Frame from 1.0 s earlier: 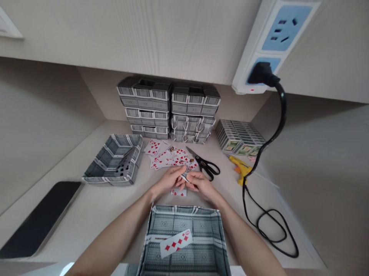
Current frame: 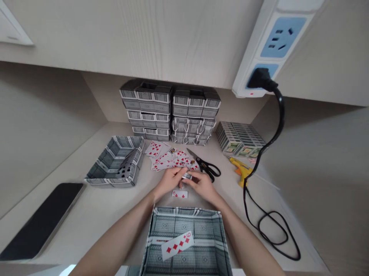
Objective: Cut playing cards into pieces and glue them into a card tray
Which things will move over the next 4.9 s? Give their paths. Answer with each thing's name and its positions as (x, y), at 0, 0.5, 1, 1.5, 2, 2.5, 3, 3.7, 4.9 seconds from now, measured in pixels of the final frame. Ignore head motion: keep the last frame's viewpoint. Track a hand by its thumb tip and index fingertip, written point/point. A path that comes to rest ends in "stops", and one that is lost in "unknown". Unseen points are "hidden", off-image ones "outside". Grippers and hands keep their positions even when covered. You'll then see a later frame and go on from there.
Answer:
black-handled scissors: (204, 166) (204, 166) (204, 166) (201, 165) (207, 162) (200, 171) (189, 182) (185, 186) (181, 185)
small cut playing card piece: (187, 176) (187, 173) (187, 169) (177, 160) (175, 159) (174, 160) (167, 157) (171, 161) (171, 161)
left hand: (187, 170)/(184, 180) (186, 170)/(182, 177) (187, 170)/(184, 173) (179, 163)/(176, 167) (176, 161)/(175, 166) (173, 160)/(174, 166) (168, 158)/(169, 161) (170, 161)/(172, 171) (169, 161)/(171, 171)
right hand: (183, 183)/(183, 176) (191, 174)/(184, 180) (195, 170)/(194, 172) (208, 173)/(208, 165) (209, 167)/(210, 160) (206, 176)/(198, 167) (193, 187)/(186, 179) (193, 186)/(182, 185) (187, 187)/(186, 192)

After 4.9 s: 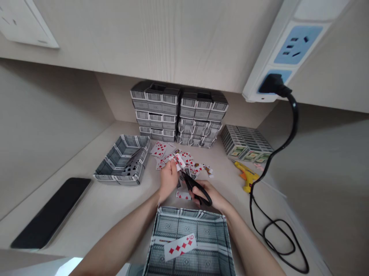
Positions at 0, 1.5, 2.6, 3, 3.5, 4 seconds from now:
black-handled scissors: (192, 185) (193, 186) (205, 165) stops
small cut playing card piece: (176, 162) (176, 162) (190, 177) stops
left hand: (175, 161)/(176, 171) (175, 161)/(175, 172) (188, 171)/(186, 168) (193, 185)/(192, 167) (173, 161)/(170, 150) (166, 161)/(167, 156)
right hand: (193, 188)/(191, 193) (189, 190)/(191, 192) (210, 174)/(210, 164) stops

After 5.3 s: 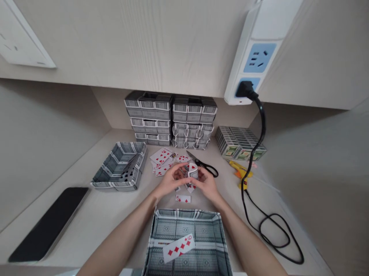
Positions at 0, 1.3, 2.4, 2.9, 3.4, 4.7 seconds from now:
small cut playing card piece: (193, 170) (189, 177) (185, 172) (185, 173) (185, 173) (186, 176)
left hand: (189, 181)/(188, 165) (187, 174)/(187, 176) (181, 169)/(181, 170) (182, 170)/(181, 171) stops
right hand: (190, 179)/(191, 170) (191, 177)/(191, 179) unknown

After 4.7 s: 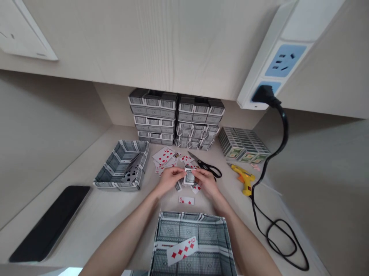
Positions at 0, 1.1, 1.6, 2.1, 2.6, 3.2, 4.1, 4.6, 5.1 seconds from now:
left hand: (187, 173)/(187, 174) (189, 175)/(186, 177) (189, 175)/(185, 178) (189, 175)/(185, 179) (188, 174)/(184, 178) (186, 171)/(183, 176) (186, 171)/(183, 175) (184, 170)/(182, 173) (188, 174)/(186, 166)
right hand: (193, 172)/(193, 172) (193, 173)/(194, 177) (193, 173)/(193, 176) (193, 173)/(194, 177) (192, 173)/(194, 180) (190, 174)/(190, 179) (190, 172)/(194, 182) (188, 175)/(188, 173) (187, 181)/(186, 170)

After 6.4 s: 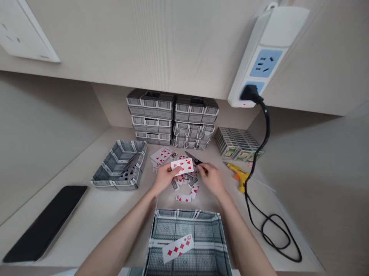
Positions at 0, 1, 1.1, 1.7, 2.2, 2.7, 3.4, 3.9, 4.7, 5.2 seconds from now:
black-handled scissors: (197, 162) (205, 168) (202, 173) (192, 181) stops
red hearts playing card: (182, 166) (177, 161) (177, 160) stops
left hand: (183, 168)/(182, 168) (174, 160)/(176, 166) (172, 159)/(174, 167) (171, 159)/(172, 164) (170, 162)/(172, 167) stops
right hand: (200, 170)/(198, 171) (211, 171)/(207, 167) (210, 175)/(204, 169) (202, 188)/(187, 185) (201, 188)/(184, 185) (201, 189)/(183, 183) (199, 189)/(183, 184) (196, 191)/(184, 186) (194, 191)/(186, 191) (192, 191)/(187, 191)

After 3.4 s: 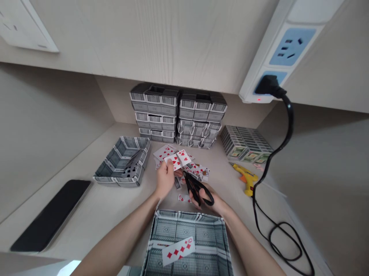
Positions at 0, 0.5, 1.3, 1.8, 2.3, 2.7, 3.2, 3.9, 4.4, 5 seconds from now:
black-handled scissors: (192, 183) (192, 183) (192, 183) (194, 183) (194, 183) (199, 172) (201, 177) (200, 173) stops
red hearts playing card: (178, 160) (178, 160) (177, 160) (177, 161) (174, 163) (176, 159) (190, 174) (192, 177) (191, 177) (195, 177)
left hand: (172, 160)/(175, 166) (172, 160)/(175, 166) (172, 160)/(176, 166) (173, 160)/(176, 166) (172, 161)/(176, 166) (177, 161)/(177, 168) (193, 178)/(191, 178) (193, 186)/(193, 172) (193, 179)/(191, 176) (192, 178)/(194, 175)
right hand: (202, 192)/(186, 185) (199, 193)/(186, 187) (196, 193)/(188, 192) (195, 193)/(190, 192) (193, 191)/(188, 191) (203, 182)/(202, 170) (195, 185)/(199, 165) (196, 185)/(192, 172) (195, 182)/(194, 177) (195, 182)/(196, 177)

